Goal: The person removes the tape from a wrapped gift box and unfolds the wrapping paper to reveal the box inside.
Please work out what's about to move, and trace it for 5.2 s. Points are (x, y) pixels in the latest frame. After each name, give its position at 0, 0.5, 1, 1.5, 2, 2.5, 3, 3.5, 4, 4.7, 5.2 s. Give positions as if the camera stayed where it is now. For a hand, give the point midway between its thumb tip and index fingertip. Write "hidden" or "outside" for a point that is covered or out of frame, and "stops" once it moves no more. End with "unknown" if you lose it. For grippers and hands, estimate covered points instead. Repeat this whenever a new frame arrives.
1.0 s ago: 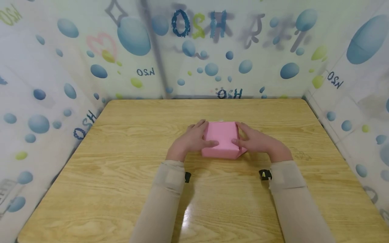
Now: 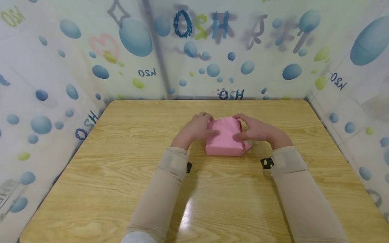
pink wrapping paper: (225, 136) (229, 141) (229, 141) (229, 141) (227, 141) (227, 142) (227, 155) (228, 174) (228, 164) (230, 157) (228, 155)
left hand: (213, 126) (210, 125) (209, 128) (206, 139) (202, 129) (216, 123) (210, 157) (206, 171) (208, 159) (209, 144) (210, 125)
right hand: (229, 126) (229, 123) (230, 126) (232, 127) (232, 127) (229, 127) (233, 153) (239, 172) (236, 158) (237, 140) (236, 121)

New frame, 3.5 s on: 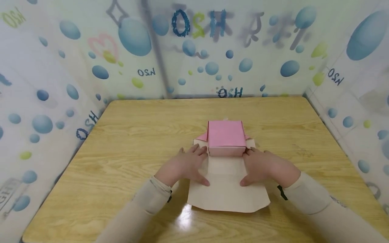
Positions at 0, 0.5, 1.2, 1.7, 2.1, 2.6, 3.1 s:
pink wrapping paper: (227, 170) (227, 161) (230, 154) (228, 152) stops
left hand: (206, 168) (208, 156) (208, 141) (209, 123) (207, 111) (199, 102) (198, 96)
right hand: (238, 169) (236, 154) (236, 136) (235, 118) (233, 115) (234, 107) (231, 104)

